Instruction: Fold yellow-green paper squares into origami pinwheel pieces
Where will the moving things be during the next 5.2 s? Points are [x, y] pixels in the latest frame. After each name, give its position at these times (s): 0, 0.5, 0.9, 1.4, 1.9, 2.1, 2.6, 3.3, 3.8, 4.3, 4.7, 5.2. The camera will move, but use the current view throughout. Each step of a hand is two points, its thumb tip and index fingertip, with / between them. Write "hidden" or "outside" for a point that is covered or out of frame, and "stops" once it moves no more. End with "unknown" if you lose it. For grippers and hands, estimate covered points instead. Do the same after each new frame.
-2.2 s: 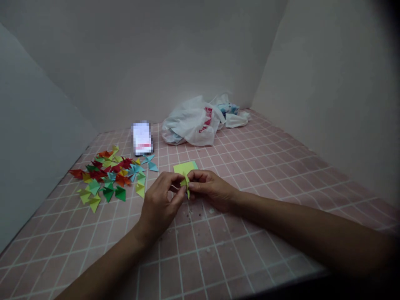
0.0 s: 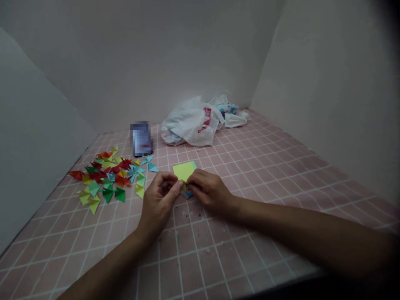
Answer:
yellow-green folded origami paper: [184, 185] [184, 186] [184, 186] [184, 186] [183, 183] [182, 183] [181, 179] [184, 177] stops
left hand: [181, 182]/[177, 181] [180, 183]/[179, 184] [181, 182]/[181, 183] [182, 184]/[181, 186] [181, 182]/[180, 186] [180, 181]/[177, 184] [175, 181]/[171, 185] [180, 183]/[180, 184] [178, 183]/[179, 182] [173, 180]/[175, 177] [175, 181]/[177, 185] [180, 181]/[181, 185]
right hand: [189, 186]/[188, 190] [190, 186]/[189, 191] [189, 185]/[190, 191] [189, 185]/[189, 192] [189, 184]/[190, 190] [188, 184]/[191, 190] [192, 178]/[192, 183] [189, 179]/[191, 180] [188, 177]/[190, 180] [188, 176]/[191, 180] [188, 175]/[192, 179] [188, 180]/[190, 184]

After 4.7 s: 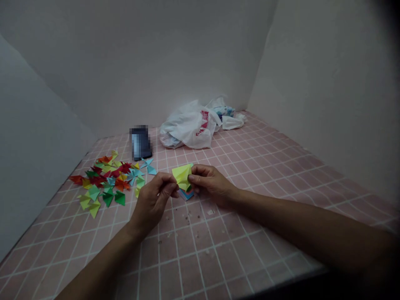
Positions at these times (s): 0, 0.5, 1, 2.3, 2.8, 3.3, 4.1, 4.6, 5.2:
yellow-green folded origami paper: [182, 178] [182, 179] [183, 182] [182, 191] [184, 194] [183, 193] [186, 193] [185, 193] [186, 199]
left hand: [173, 184]/[175, 187] [178, 184]/[180, 187] [180, 185]/[180, 193] [185, 187]/[183, 191] [186, 186]/[181, 191] [185, 185]/[180, 190] [185, 188]/[182, 191] [185, 188]/[182, 190] [187, 193]/[184, 197]
right hand: [187, 177]/[190, 181] [187, 183]/[188, 186] [185, 186]/[187, 188] [184, 190]/[185, 191] [182, 191]/[185, 192] [184, 187]/[186, 184] [184, 189]/[187, 190] [185, 188]/[186, 193] [184, 191]/[190, 197]

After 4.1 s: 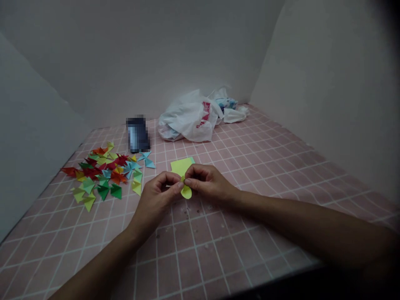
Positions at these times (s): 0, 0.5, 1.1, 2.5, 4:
yellow-green folded origami paper: [185, 187] [184, 188] [186, 193] [177, 177] [181, 182]
left hand: [185, 182]/[181, 185] [184, 182]/[181, 185] [187, 187]/[183, 191] [178, 177]/[172, 173] [183, 179]/[177, 182]

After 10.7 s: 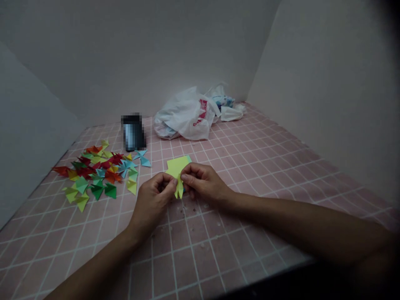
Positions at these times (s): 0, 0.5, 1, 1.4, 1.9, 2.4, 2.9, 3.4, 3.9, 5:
yellow-green folded origami paper: [179, 185] [179, 185] [180, 187] [182, 192] [183, 185] [181, 186] [176, 179] [178, 173] [174, 176] [176, 177]
left hand: [177, 180]/[177, 188] [178, 179]/[177, 188] [180, 180]/[178, 188] [182, 184]/[180, 190] [184, 183]/[179, 180] [186, 185]/[179, 184] [180, 181]/[171, 172] [175, 176]/[168, 169] [174, 177]/[167, 165] [181, 178]/[177, 178]
right hand: [180, 177]/[184, 181] [180, 176]/[184, 182] [180, 180]/[184, 183] [179, 181]/[184, 187] [184, 174]/[190, 181] [182, 181]/[185, 188] [183, 182]/[186, 188] [185, 171]/[183, 169] [177, 182]/[178, 188] [180, 181]/[184, 190]

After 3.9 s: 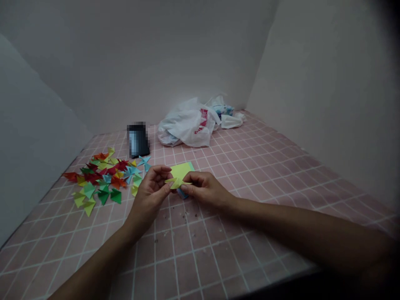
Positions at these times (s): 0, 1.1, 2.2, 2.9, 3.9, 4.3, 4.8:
yellow-green folded origami paper: [177, 182] [178, 183] [178, 185] [180, 186] [182, 191] [182, 184] [182, 180]
left hand: [177, 183]/[170, 172] [183, 184]/[179, 184] [177, 179]/[177, 189] [185, 186]/[179, 194] [189, 190]/[183, 201] [188, 189]/[185, 198] [185, 186]/[182, 195]
right hand: [179, 187]/[181, 193] [182, 186]/[186, 196] [180, 188]/[184, 190] [181, 186]/[186, 189] [180, 185]/[187, 190] [184, 179]/[193, 187] [186, 174]/[194, 183]

